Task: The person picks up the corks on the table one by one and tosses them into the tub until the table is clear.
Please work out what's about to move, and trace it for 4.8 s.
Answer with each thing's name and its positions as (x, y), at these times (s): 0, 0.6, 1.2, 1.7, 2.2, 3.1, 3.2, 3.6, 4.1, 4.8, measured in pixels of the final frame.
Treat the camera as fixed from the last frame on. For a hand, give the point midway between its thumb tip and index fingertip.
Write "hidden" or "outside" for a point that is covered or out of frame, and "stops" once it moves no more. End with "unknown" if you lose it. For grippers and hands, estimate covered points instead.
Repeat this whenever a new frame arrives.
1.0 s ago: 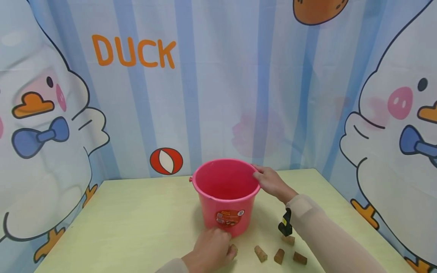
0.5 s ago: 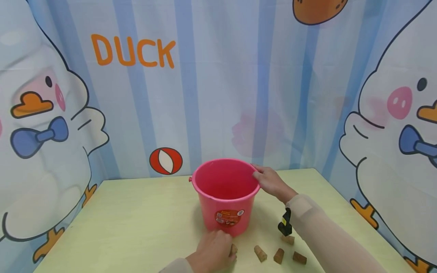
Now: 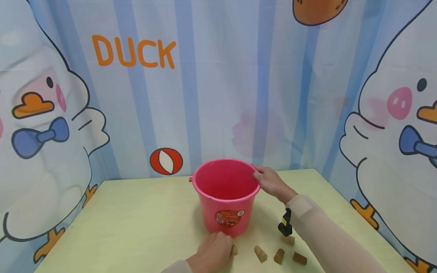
light tan cork: (234, 250) (233, 242) (233, 238) (233, 234) (233, 229) (234, 218) (233, 216) (233, 207) (230, 198) (227, 189)
left hand: (231, 246) (232, 239) (235, 235) (236, 231) (235, 226) (235, 215) (235, 213) (234, 205) (231, 196) (227, 187)

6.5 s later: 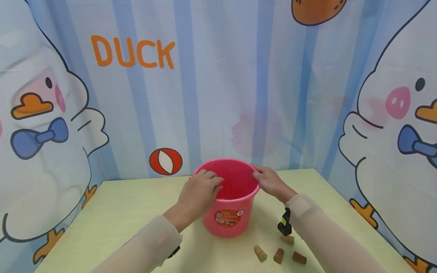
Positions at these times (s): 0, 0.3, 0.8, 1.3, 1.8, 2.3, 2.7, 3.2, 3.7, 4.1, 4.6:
left hand: (222, 182) (220, 178) (213, 174) (204, 168) (201, 164) (202, 169) stops
right hand: (248, 165) (248, 165) (249, 165) (248, 166) (248, 166) (248, 166) (248, 166) (249, 164) (254, 168) (258, 171) (262, 180)

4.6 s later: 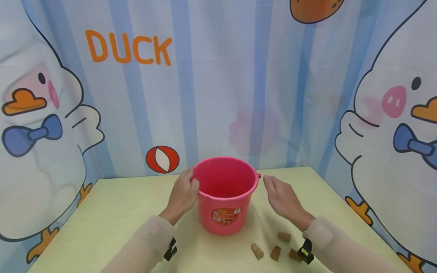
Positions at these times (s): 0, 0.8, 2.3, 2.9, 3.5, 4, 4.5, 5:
light tan cork: (257, 251) (257, 251) (257, 251) hidden hidden (257, 248) (259, 242) (258, 234)
right hand: (259, 178) (256, 192) (252, 232) (253, 237) (254, 241) (255, 240) (253, 234) (253, 229)

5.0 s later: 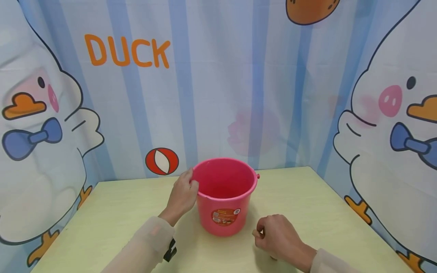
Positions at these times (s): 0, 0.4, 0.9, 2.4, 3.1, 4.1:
light tan cork: (257, 234) (257, 230) (257, 224) (255, 205) (254, 194) (245, 185)
right hand: (253, 229) (252, 226) (252, 220) (249, 202) (247, 192) (241, 184)

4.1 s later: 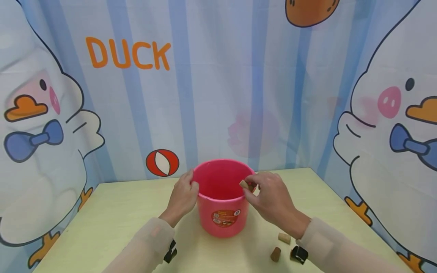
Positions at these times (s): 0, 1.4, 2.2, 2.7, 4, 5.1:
right hand: (241, 185) (234, 180) (240, 174) (245, 176) (259, 188) (264, 206)

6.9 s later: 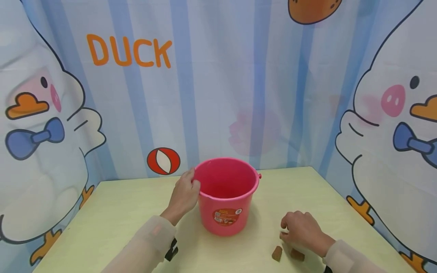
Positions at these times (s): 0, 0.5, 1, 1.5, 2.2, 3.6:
light tan cork: (285, 238) (285, 237) (284, 235) (282, 229) (279, 219) (273, 200)
right hand: (278, 227) (278, 229) (279, 228) (277, 223) (272, 215) (266, 196)

